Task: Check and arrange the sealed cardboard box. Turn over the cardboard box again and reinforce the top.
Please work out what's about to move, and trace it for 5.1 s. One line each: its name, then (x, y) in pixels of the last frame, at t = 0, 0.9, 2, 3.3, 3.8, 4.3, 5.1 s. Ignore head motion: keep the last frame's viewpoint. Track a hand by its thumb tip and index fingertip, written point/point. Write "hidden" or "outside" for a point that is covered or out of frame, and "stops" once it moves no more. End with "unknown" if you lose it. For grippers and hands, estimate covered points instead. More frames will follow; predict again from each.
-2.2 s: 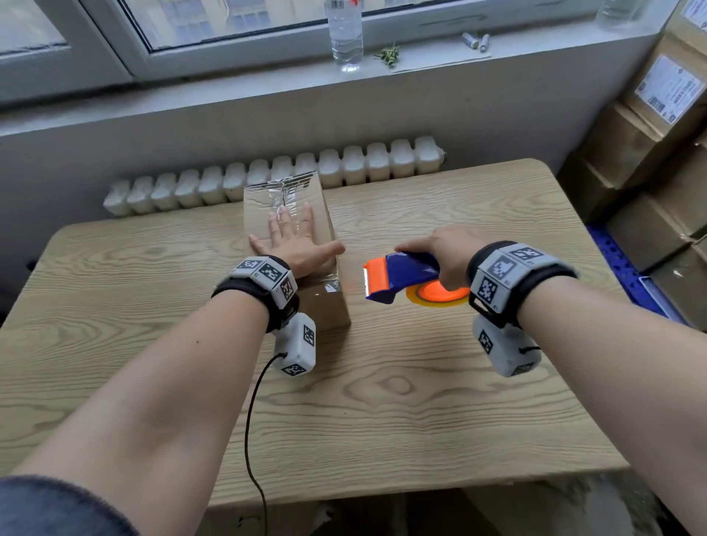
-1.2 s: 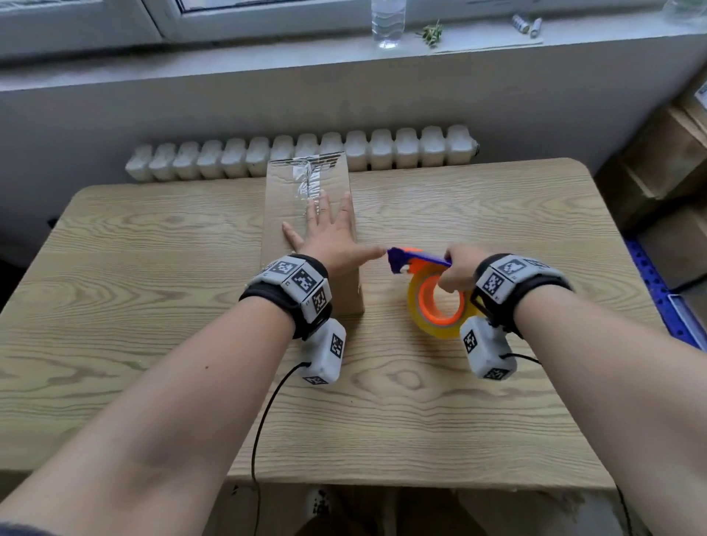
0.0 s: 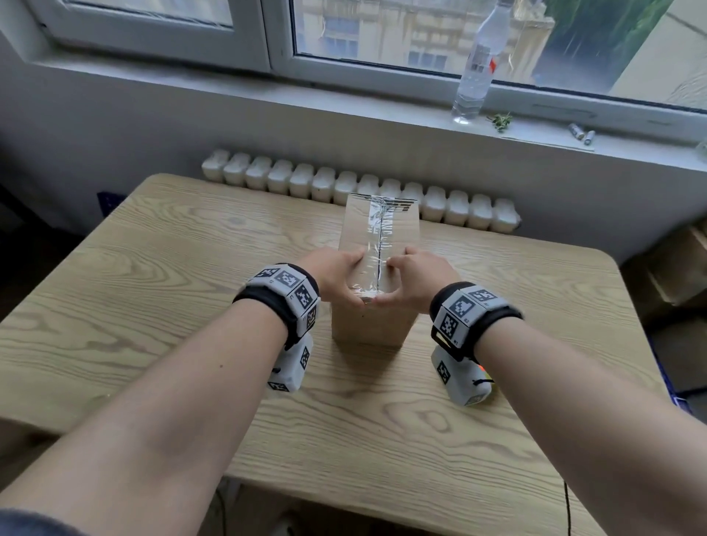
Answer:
cardboard box: (378, 269) (378, 271) (378, 271) (383, 241) (366, 257) (363, 271) (367, 273)
left hand: (367, 305)/(361, 243) (326, 319)/(357, 247) (330, 294)/(352, 250) (316, 237)/(320, 240) (331, 236)/(294, 248) (343, 270)/(336, 253) (460, 267)/(469, 248)
right hand: (367, 304)/(391, 279) (416, 318)/(393, 262) (422, 297)/(405, 276) (420, 209)/(436, 183) (408, 228)/(419, 218) (381, 282)/(391, 258) (518, 298)/(511, 282)

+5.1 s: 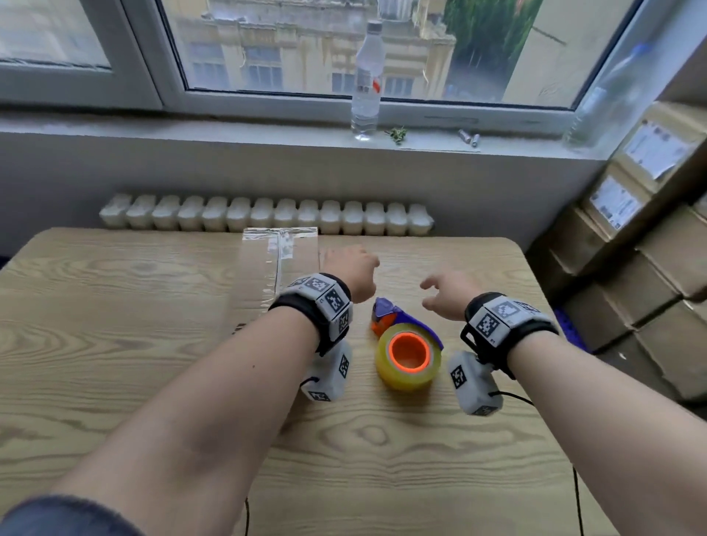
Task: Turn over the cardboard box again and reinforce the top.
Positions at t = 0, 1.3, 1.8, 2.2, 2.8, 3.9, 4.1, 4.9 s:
cardboard box: (273, 285) (273, 285) (273, 285) (273, 285) (273, 285) (273, 285) (273, 285) (280, 306)
blue and orange tape dispenser with tape roll: (407, 346) (425, 297) (380, 299) (310, 309) (340, 341) (346, 332) (347, 333) (352, 332)
left hand: (370, 279)/(378, 259) (371, 244)/(364, 260) (319, 261)/(320, 267) (245, 278)/(235, 287) (212, 319)/(191, 337) (223, 327)/(228, 344) (221, 339)/(231, 344) (287, 327)/(219, 294)
right hand: (426, 299)/(421, 285) (429, 296)/(426, 272) (391, 297)/(386, 256) (332, 308)/(293, 242) (339, 337)/(307, 287) (355, 332)/(315, 290) stops

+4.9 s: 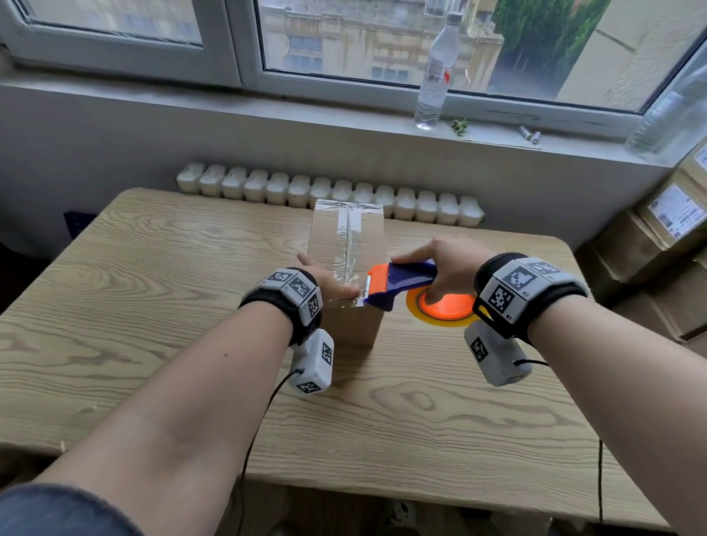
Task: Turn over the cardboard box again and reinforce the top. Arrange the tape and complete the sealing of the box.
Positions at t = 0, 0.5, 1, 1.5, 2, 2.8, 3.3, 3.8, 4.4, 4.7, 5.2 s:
blue and orange tape dispenser with tape roll: (425, 294) (432, 301) (466, 322) (453, 319) (462, 327) (436, 331) (434, 333) (434, 338) (424, 331) stops
left hand: (356, 288)/(295, 254) (360, 285)/(297, 248) (362, 288)/(302, 252) (397, 280)/(377, 244) (404, 295)/(384, 248) (397, 302)/(384, 248) (391, 303)/(383, 247) (410, 305)/(383, 245) (356, 259)/(353, 236) (338, 274)/(333, 246) (344, 302)/(331, 259)
right hand: (427, 298)/(391, 256) (442, 307)/(405, 257) (481, 328)/(439, 282) (473, 327)/(432, 280) (490, 342)/(449, 287) (458, 320)/(418, 293) (448, 314)/(418, 311) (450, 330)/(439, 319) (419, 268)/(407, 248) (361, 280)/(358, 256) (342, 303)/(357, 278)

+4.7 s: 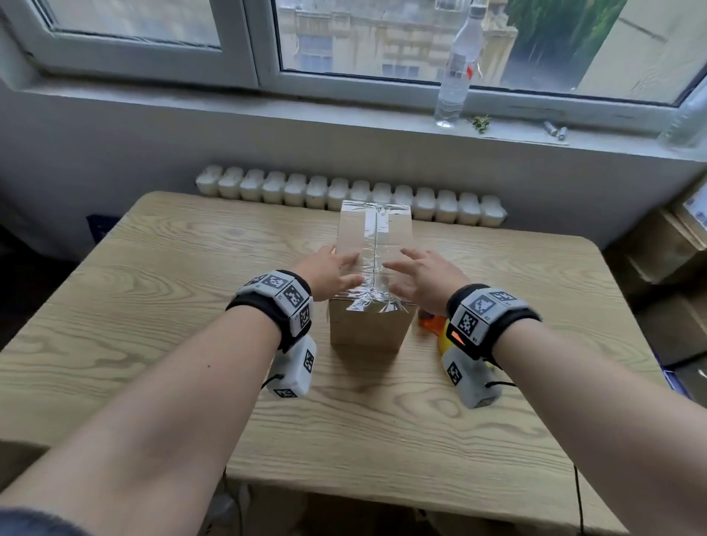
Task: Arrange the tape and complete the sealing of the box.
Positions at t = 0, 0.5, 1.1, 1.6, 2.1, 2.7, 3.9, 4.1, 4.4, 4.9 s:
cardboard box: (372, 276) (372, 275) (372, 276) (373, 276) (374, 275) (373, 273) (380, 265) (379, 259) (370, 252) (350, 228)
left hand: (362, 278)/(355, 249) (369, 306)/(354, 262) (340, 309)/(352, 258) (318, 321)/(352, 254) (323, 315)/(357, 248) (344, 312)/(358, 244) (350, 251)/(336, 217) (355, 236)/(331, 191) (357, 235)/(326, 186) (319, 200)/(286, 203)
right hand: (386, 284)/(382, 260) (367, 308)/(381, 282) (407, 297)/(388, 287) (403, 326)/(383, 267) (417, 318)/(398, 253) (403, 313)/(400, 256) (435, 286)/(434, 281) (431, 282)/(426, 274) (423, 250)/(415, 244) (401, 203)/(404, 191)

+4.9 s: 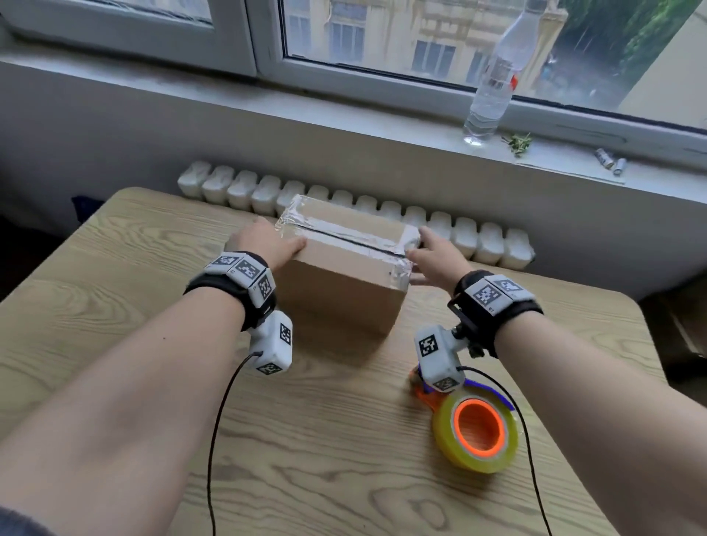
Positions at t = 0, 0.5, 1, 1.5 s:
blue and orange tape dispenser with tape roll: (472, 422) (472, 422) (472, 422) (486, 367)
left hand: (305, 236)/(265, 234) (331, 226)/(311, 196) (446, 347)/(455, 322) (462, 319)/(468, 298)
right hand: (405, 251)/(412, 232) (423, 266)/(423, 236) (473, 399)/(465, 368) (495, 354)/(490, 341)

